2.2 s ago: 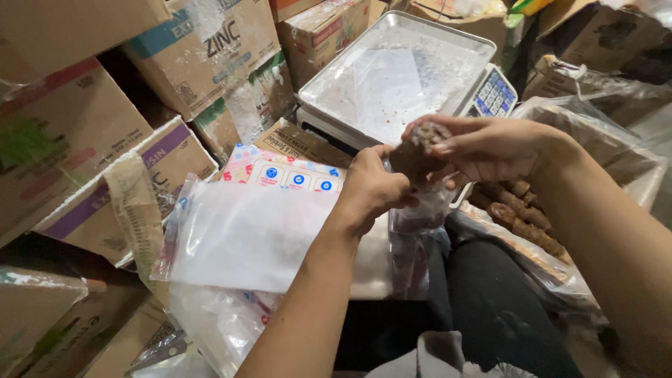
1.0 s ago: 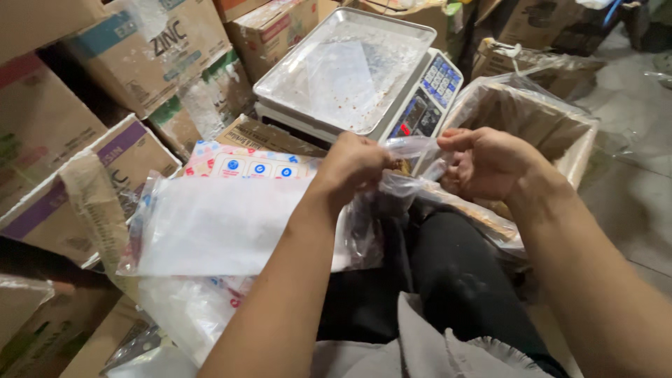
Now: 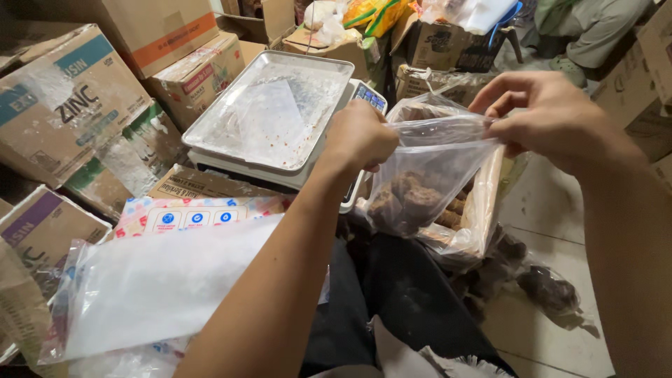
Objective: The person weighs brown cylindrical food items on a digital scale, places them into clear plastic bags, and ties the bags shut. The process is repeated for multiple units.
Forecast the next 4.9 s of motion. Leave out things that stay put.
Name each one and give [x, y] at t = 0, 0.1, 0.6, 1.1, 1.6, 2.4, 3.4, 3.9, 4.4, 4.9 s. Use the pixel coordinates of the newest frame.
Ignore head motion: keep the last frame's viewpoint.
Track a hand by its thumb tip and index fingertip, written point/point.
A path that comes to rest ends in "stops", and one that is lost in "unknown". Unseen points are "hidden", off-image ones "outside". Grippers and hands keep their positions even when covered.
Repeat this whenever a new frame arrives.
clear plastic bag of brown pieces: [425, 176] [427, 173] [429, 189] [443, 182] [445, 192] [447, 219] [432, 206] [417, 210] [528, 187] [480, 169]
left hand: [382, 137]/[386, 144] [395, 136]/[396, 139] [438, 140]/[443, 138] [441, 208]/[420, 131] [457, 194]/[454, 182] [456, 185]/[459, 183] [441, 196]/[453, 184] [433, 186]/[445, 182] [499, 126]/[494, 134] [445, 134]/[436, 139]
right hand: [493, 134]/[484, 111] [508, 113]/[508, 86] [403, 213]/[422, 184] [446, 152]/[435, 134] [456, 131]/[433, 148] [482, 201]/[427, 150] [480, 206]/[478, 200] [476, 190]/[456, 191] [515, 163]/[494, 147] [433, 158]/[427, 161]

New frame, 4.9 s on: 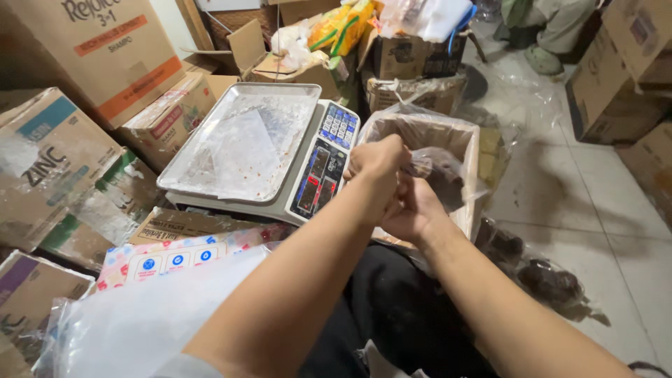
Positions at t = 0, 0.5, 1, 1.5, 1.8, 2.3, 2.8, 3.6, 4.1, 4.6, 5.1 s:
clear plastic bag of brown pieces: [438, 178] [387, 202] [397, 230] [412, 220] [406, 196] [399, 244] [391, 251] [390, 248] [387, 246] [388, 243] [394, 237]
left hand: [397, 150]/[392, 155] [389, 165]/[388, 169] [405, 197]/[410, 185] [402, 205]/[399, 199] [405, 212]/[406, 200] [392, 198]/[377, 182] [384, 192]/[368, 178] [381, 193]/[379, 195] [375, 196]/[377, 195] [378, 191]/[376, 195] [380, 193]/[385, 190]
right hand: [392, 174]/[385, 179] [390, 184]/[393, 181] [425, 188]/[417, 197] [413, 194]/[408, 194] [403, 204]/[404, 196] [404, 199]/[403, 192] [397, 194]/[426, 184] [389, 196]/[394, 190] [386, 200]/[384, 195] [389, 191]/[414, 178] [404, 197]/[414, 179]

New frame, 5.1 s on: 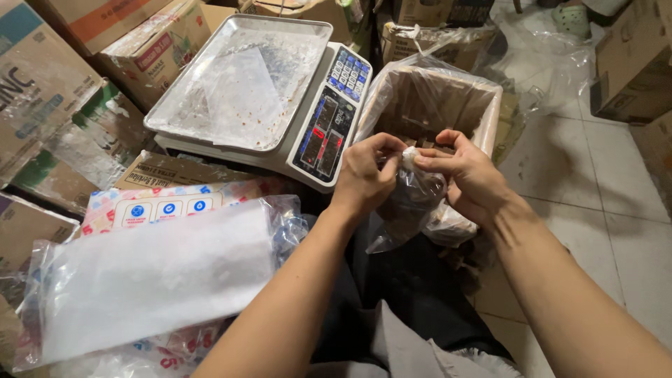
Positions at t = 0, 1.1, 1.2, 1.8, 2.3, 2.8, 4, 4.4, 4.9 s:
clear plastic bag of brown pieces: [407, 200] [412, 204] [414, 205] [401, 212] [415, 191] [413, 207] [564, 154] [445, 111] [414, 172]
left hand: [399, 150]/[404, 147] [401, 153]/[390, 126] [402, 153]/[390, 127] [404, 142]/[389, 93] [412, 154]/[412, 107] [440, 162]/[448, 148] [529, 56]/[508, 63] [429, 98]/[413, 112] [417, 132]/[424, 132]
right hand: [424, 157]/[435, 137] [419, 159]/[413, 157] [424, 161]/[416, 158] [415, 180]/[416, 149] [426, 131]/[427, 140] [429, 156]/[388, 116] [521, 115]/[497, 87] [414, 104]/[419, 118] [426, 140]/[421, 144]

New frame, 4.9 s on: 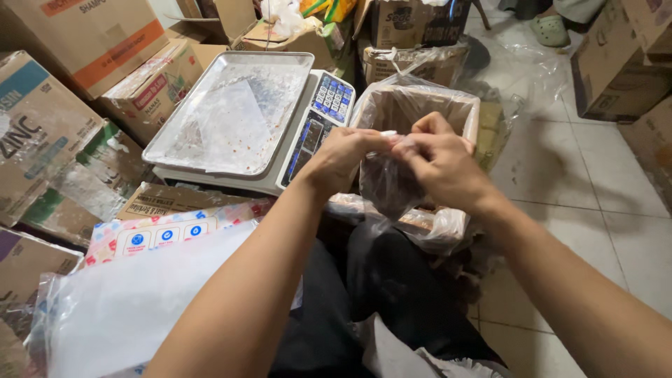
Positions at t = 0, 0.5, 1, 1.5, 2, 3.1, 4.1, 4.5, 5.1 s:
clear plastic bag of brown pieces: [391, 181] [402, 204] [402, 209] [387, 210] [386, 206] [384, 206] [388, 208] [389, 204] [399, 189]
left hand: [389, 143]/[397, 143] [407, 169]/[404, 160] [399, 173]/[402, 163] [380, 155]/[368, 145] [379, 159]/[358, 143] [389, 158]/[383, 158] [396, 181]/[398, 162] [378, 189]/[385, 174] [394, 181]/[394, 177]
right hand: [398, 150]/[395, 154] [414, 143]/[413, 159] [395, 165]/[425, 148] [389, 167]/[394, 162] [394, 167]/[389, 163] [399, 174]/[400, 163] [393, 169]/[394, 173] [386, 168]/[389, 187] [384, 208]/[394, 169]

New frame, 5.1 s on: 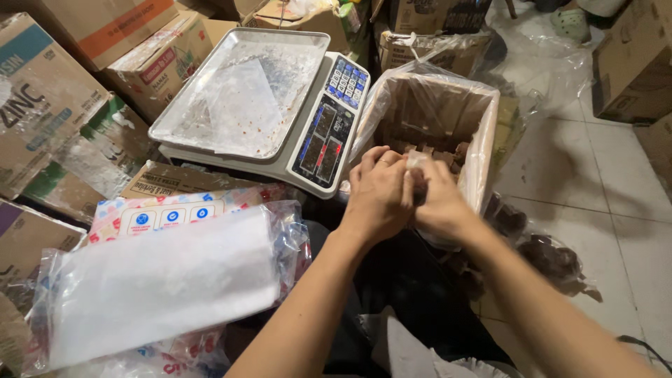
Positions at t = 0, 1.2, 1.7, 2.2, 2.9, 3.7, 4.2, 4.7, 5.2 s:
clear plastic bag of brown pieces: [417, 184] [565, 272] [547, 302] hidden hidden hidden hidden hidden hidden
empty clear plastic bag: hidden hidden hidden hidden hidden hidden [174, 294] [281, 251] [353, 225]
left hand: [414, 175]/[413, 171] [592, 218]/[585, 226] [541, 283]/[518, 256] [544, 266]/[523, 244] [435, 207]/[426, 193] [213, 260]/[183, 249] [229, 265]/[200, 255] [260, 242]/[236, 229] [417, 198]/[391, 203]
right hand: [399, 203]/[411, 162] [569, 248]/[586, 251] [550, 280]/[564, 303] [538, 243]/[536, 247] [477, 189]/[471, 184] [264, 250]/[277, 254] [265, 252]/[272, 259] [337, 213]/[342, 221] [413, 221]/[421, 219]

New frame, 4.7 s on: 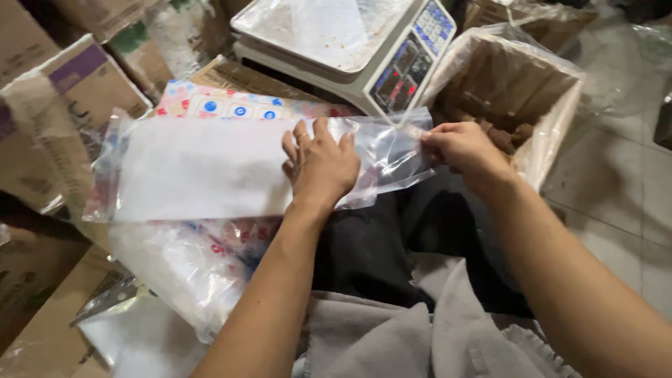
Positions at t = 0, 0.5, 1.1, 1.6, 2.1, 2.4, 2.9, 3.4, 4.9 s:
empty clear plastic bag: [352, 160] [446, 145] [506, 161] [488, 149] [447, 129] [444, 145] [455, 148] [453, 141] [451, 138]
left hand: [351, 137]/[323, 122] [528, 131]/[488, 136] [470, 118]/[483, 129] [482, 129]/[468, 104] [430, 118]/[440, 112] [433, 123]/[433, 121] [444, 141]/[452, 124] [435, 135]/[448, 124] [435, 132]/[445, 122]
right hand: [421, 136]/[423, 147] [513, 155]/[521, 154] [562, 156]/[541, 149] [514, 161]/[509, 150] [487, 132]/[480, 126] [480, 143]/[482, 138] [448, 144]/[458, 121] [439, 154]/[449, 126] [440, 159]/[450, 133]

